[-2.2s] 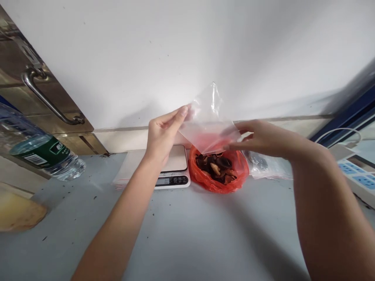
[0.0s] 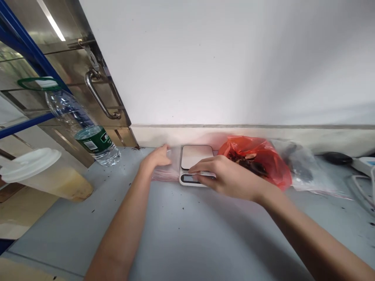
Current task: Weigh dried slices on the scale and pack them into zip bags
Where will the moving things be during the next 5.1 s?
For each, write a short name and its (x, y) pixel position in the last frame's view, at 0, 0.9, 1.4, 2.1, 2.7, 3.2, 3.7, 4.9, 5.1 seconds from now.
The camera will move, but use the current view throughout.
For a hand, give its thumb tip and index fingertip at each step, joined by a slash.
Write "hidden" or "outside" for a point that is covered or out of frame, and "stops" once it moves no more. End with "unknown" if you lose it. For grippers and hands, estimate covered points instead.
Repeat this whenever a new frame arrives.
clear zip bag: hidden (311, 165) (283, 160) (225, 151) (210, 156) (215, 153) (217, 151) (252, 138) (274, 133)
left hand: (167, 163)/(170, 150) (243, 165)/(248, 163) (242, 169)/(238, 146) (215, 123)/(206, 125) (218, 149)/(211, 152) (222, 155)/(221, 162) (210, 149)/(209, 157) (232, 118)/(227, 122) (246, 116)/(246, 115)
right hand: (195, 176)/(187, 181) (295, 152)/(293, 142) unknown

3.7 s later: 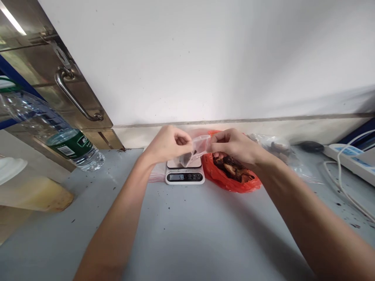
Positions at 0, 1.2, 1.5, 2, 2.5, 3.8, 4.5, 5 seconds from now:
clear zip bag: (193, 150) (225, 134) (241, 129) (228, 103) (173, 141) (154, 165) (152, 162) (152, 162)
left hand: (189, 148)/(189, 155) (210, 115)/(207, 119) (221, 112)/(221, 112) (193, 97)/(197, 98) (165, 139)/(156, 146) (171, 155)/(171, 149) (205, 156)/(210, 152) (206, 150)/(208, 150)

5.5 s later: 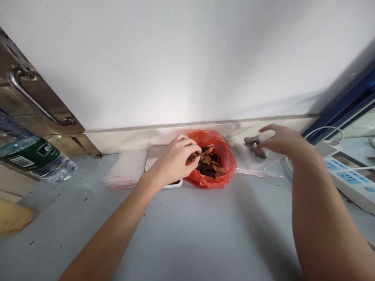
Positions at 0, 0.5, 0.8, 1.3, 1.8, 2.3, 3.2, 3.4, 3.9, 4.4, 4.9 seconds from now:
clear zip bag: (228, 157) (199, 158) (171, 146) (171, 156) (171, 157) (171, 151) (176, 135) (182, 138) (195, 128) (155, 138) (124, 167)
left hand: (197, 156)/(201, 158) (182, 131)/(180, 124) (163, 133)/(156, 116) (180, 160)/(176, 166) (179, 158)/(178, 168) (167, 148)/(167, 156) unknown

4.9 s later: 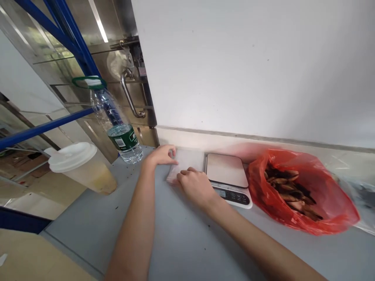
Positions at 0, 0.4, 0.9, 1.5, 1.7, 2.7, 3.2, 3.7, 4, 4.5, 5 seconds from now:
clear zip bag: (360, 199) (360, 199) (360, 199) outside outside (272, 160) (284, 176) (273, 161) (283, 162) (298, 145) (317, 157)
left hand: (180, 163)/(176, 158) (187, 169)/(195, 154) (273, 159)/(267, 162) (325, 204)/(318, 200) (327, 205)/(322, 202) (245, 146)/(238, 126) (289, 181)/(273, 189) (253, 154)/(255, 162) (270, 160)/(277, 171) (246, 133)/(244, 123) (300, 132)/(296, 121)
right hand: (178, 179)/(179, 182) (201, 204)/(190, 198) outside/(366, 168) outside outside (316, 172)/(312, 181) (296, 175)/(301, 185) (285, 166)/(321, 174) (281, 169)/(280, 176) (312, 167)/(292, 135) (346, 185)/(360, 193)

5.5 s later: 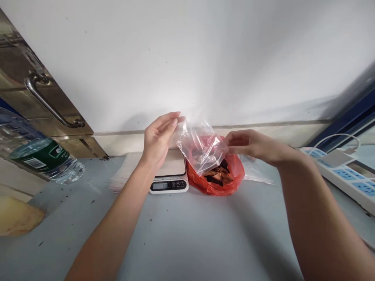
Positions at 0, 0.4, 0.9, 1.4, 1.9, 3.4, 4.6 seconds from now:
clear zip bag: (200, 145) (189, 150) (164, 149) (120, 167) (127, 175) (124, 171) (124, 171)
clear zip bag: (257, 170) (257, 170) (257, 170) (257, 170) (257, 170) (269, 126) (181, 164)
left hand: (180, 120)/(181, 116) (173, 123)/(173, 134) (151, 117)/(151, 130) (112, 148)/(112, 160) (139, 163)/(144, 159) (208, 142)/(209, 136) (190, 167)/(184, 173)
right hand: (218, 153)/(220, 152) (205, 148)/(210, 149) (177, 150)/(191, 151) (129, 171)/(124, 179) (133, 194)/(132, 193) (263, 128)/(279, 128) (179, 164)/(196, 167)

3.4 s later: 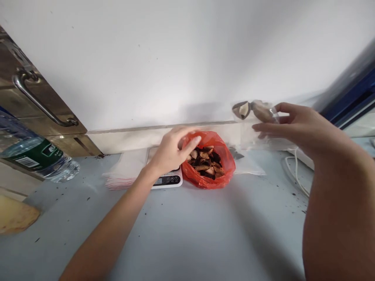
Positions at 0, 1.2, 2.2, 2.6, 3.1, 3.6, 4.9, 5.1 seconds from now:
clear zip bag: (257, 121) (173, 159) (166, 152) (174, 151) (192, 138) (203, 122) (121, 169) (124, 170)
left hand: (199, 137)/(201, 132) (182, 162)/(177, 168) (164, 145)/(164, 151) (167, 130)/(170, 134) (172, 123)/(171, 120) (204, 103)/(204, 107) (117, 158)/(110, 169) (119, 165)/(122, 162)
right hand: (251, 123)/(266, 123) (170, 159)/(188, 162) (183, 149)/(194, 150) (183, 159)/(180, 144) (218, 153)/(220, 159) (222, 147)/(223, 142) (119, 184)/(126, 188) (121, 186)/(129, 189)

